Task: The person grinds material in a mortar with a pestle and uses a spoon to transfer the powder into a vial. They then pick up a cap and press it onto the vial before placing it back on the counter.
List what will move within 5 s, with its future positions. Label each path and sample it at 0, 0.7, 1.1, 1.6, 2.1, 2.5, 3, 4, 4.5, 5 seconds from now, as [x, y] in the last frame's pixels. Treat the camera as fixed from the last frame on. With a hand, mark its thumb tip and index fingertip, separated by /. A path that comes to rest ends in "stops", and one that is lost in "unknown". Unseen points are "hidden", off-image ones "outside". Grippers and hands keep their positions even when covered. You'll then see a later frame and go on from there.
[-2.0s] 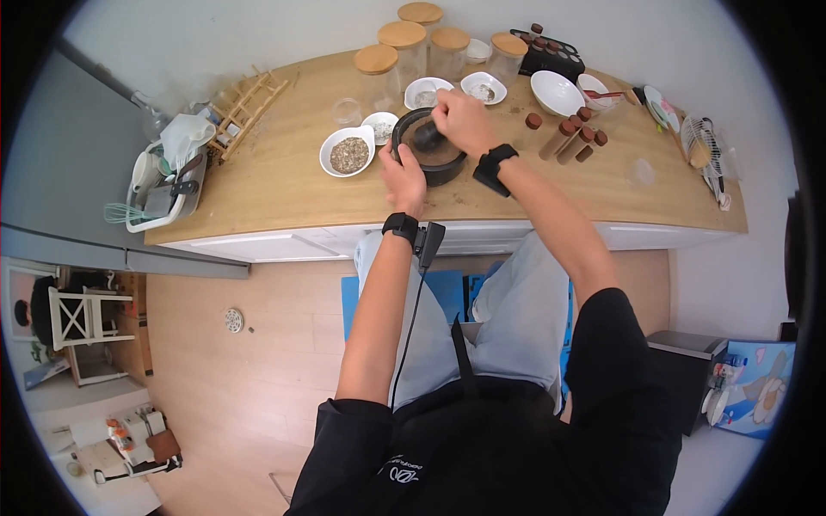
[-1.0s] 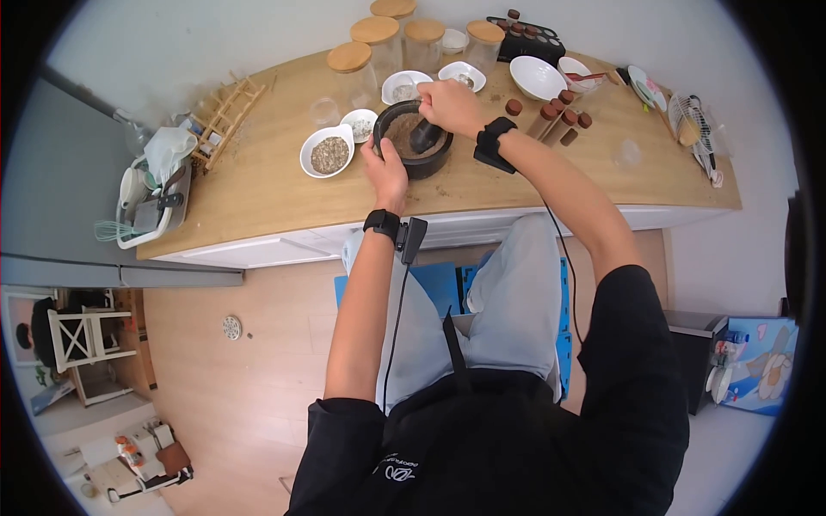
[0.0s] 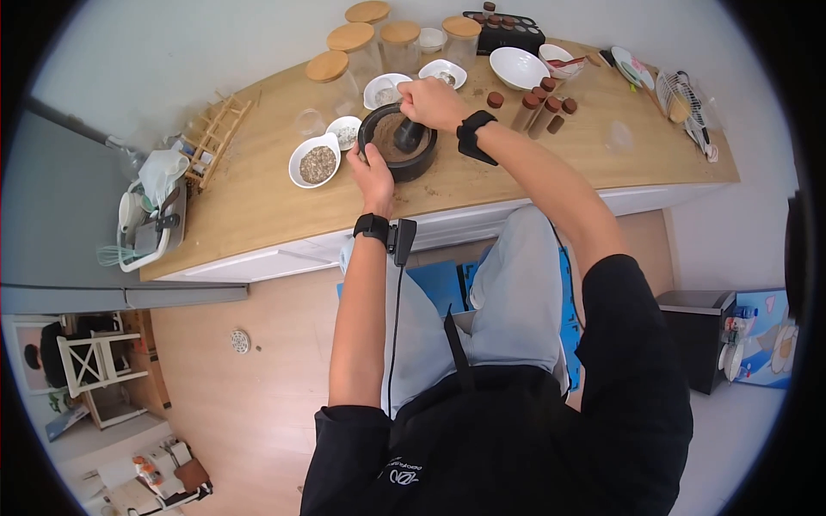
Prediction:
black stone pestle: [410, 132] [400, 140] [399, 132] [400, 130] [402, 129] [398, 143] [395, 140] [410, 132] [404, 144] [388, 128]
right hand: [403, 108]/[405, 106] [397, 113]/[397, 112] [397, 110]/[400, 108] [401, 106]/[401, 106] [401, 99]/[405, 100] [401, 116]/[406, 117] [394, 112]/[395, 111] [407, 111]/[411, 109] [399, 118]/[396, 113] [377, 114]/[390, 114]

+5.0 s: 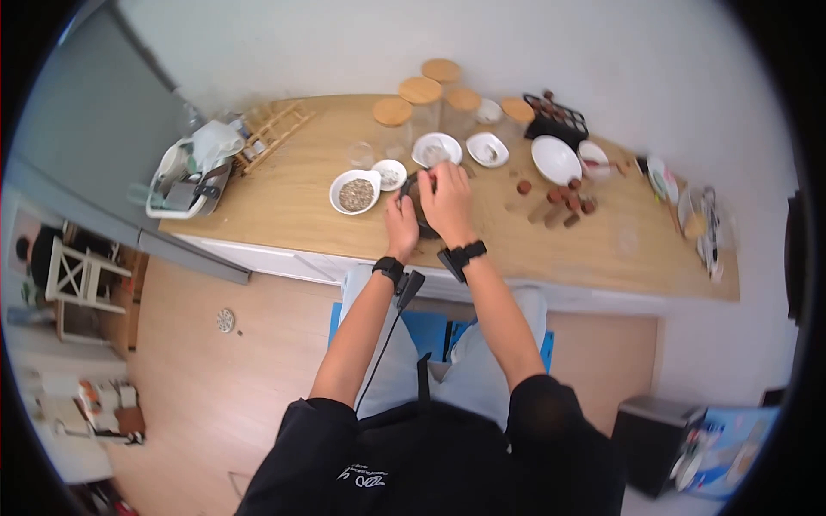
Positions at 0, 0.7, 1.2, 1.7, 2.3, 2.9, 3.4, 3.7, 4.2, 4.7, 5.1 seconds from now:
black stone pestle: [427, 190] [431, 204] [440, 209] [435, 184] [426, 196] [440, 192] [430, 197] [435, 189] [434, 188] [440, 188] [439, 196]
left hand: [405, 196]/[399, 189] [405, 196]/[401, 191] [406, 197]/[402, 191] [400, 194]/[392, 188] [423, 192]/[409, 177] [440, 187]/[436, 182] [430, 181]/[422, 180] [425, 172]/[416, 174] [423, 171]/[415, 173] [435, 164]/[428, 165] [435, 179]/[427, 180]
right hand: [422, 175]/[433, 179] [440, 195]/[453, 189] [435, 219]/[457, 205] [428, 187]/[448, 164] [467, 178]/[460, 183] stops

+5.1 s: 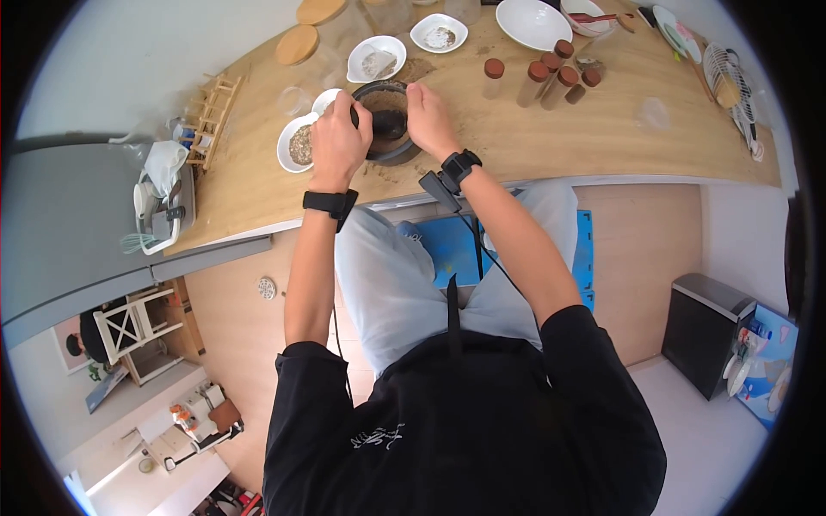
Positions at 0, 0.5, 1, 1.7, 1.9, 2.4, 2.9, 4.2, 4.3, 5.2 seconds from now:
black stone pestle: [377, 121] [366, 121] [345, 123] [377, 114] [394, 118] [390, 119] [390, 120] [387, 115] [376, 126] [390, 115]
left hand: [363, 104]/[354, 108] [347, 110]/[337, 116] [302, 116]/[312, 107] [340, 122]/[342, 115] stops
right hand: [413, 86]/[406, 94] [409, 87]/[402, 94] [348, 128]/[329, 106] [380, 80]/[386, 82] [387, 87]/[394, 85] [379, 88]/[387, 87] [378, 93]/[382, 92] [376, 83]/[381, 81] [371, 98]/[373, 96] [375, 90]/[379, 89]

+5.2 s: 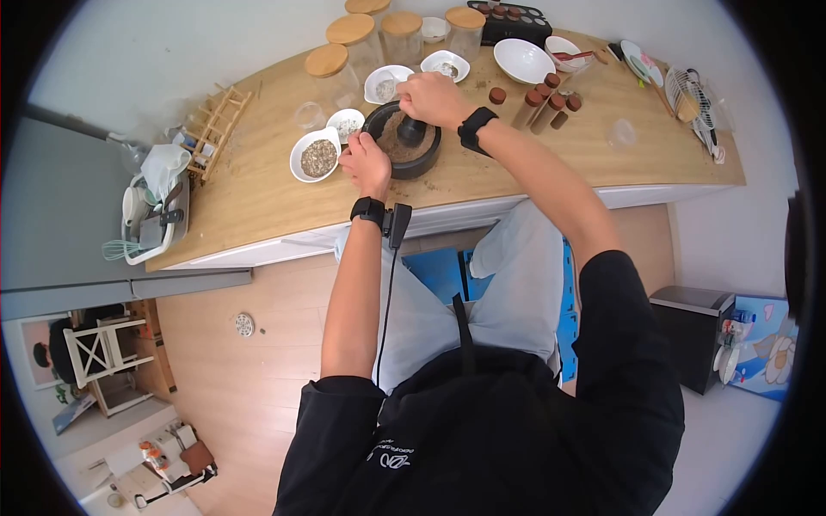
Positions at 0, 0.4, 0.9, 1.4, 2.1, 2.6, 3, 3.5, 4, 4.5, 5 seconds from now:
black stone pestle: [413, 128] [405, 140] [409, 140] [411, 136] [403, 126] [403, 129] [416, 131] [411, 136] [406, 140] [400, 140] [405, 122]
right hand: [403, 104]/[405, 104] [400, 106]/[407, 106] [400, 113]/[407, 112] [400, 104]/[407, 106] [401, 101]/[408, 101] [402, 105]/[401, 101] [407, 104]/[407, 103] [402, 112]/[403, 110] [400, 112]/[402, 111] [386, 118]/[389, 115] [396, 100]/[398, 99]

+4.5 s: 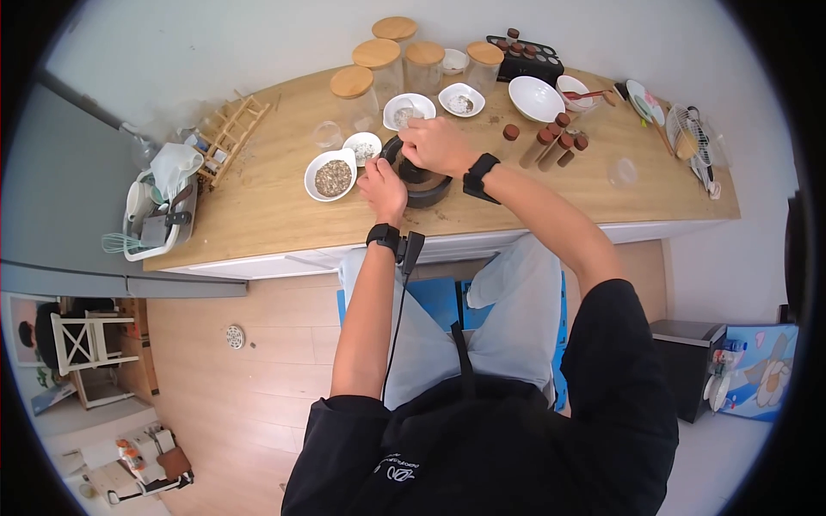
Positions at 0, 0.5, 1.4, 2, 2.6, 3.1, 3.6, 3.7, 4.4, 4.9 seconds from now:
black stone pestle: [414, 168] [422, 151] [425, 172] [467, 102] [537, 94] [524, 100] stops
right hand: [407, 146]/[410, 143] [418, 129]/[420, 128] [418, 153]/[422, 136] [474, 84]/[476, 80] [538, 87]/[528, 75] [521, 92]/[504, 86] [511, 90]/[501, 94] [514, 90]/[505, 94] [624, 86]/[622, 99] [585, 78]/[581, 85]

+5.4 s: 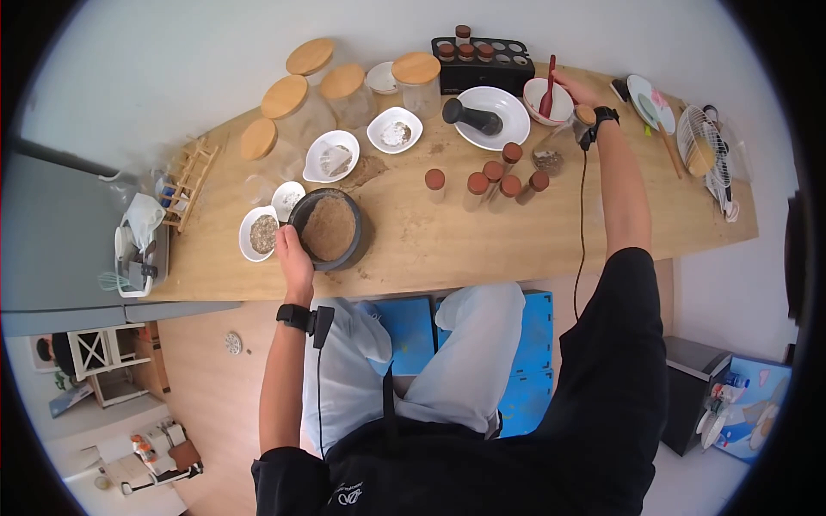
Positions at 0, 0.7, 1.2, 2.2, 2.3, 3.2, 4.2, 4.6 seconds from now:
red spoon: [550, 86] [560, 95] [534, 101] [290, 216] [295, 221] [340, 267] [316, 229] [327, 262]
black stone mortar: [327, 228] [328, 229] [333, 229] [350, 232] stops
left hand: [287, 227]/[297, 227] [288, 227]/[296, 226] [292, 228]/[295, 217] [315, 228]/[312, 221] stops
right hand: [552, 71]/[544, 79] [575, 77]/[578, 85] [634, 95]/[625, 79] [335, 183]/[339, 184] [344, 189]/[350, 191] [360, 255]/[362, 248] [331, 216]/[333, 211] [336, 257]/[337, 247]

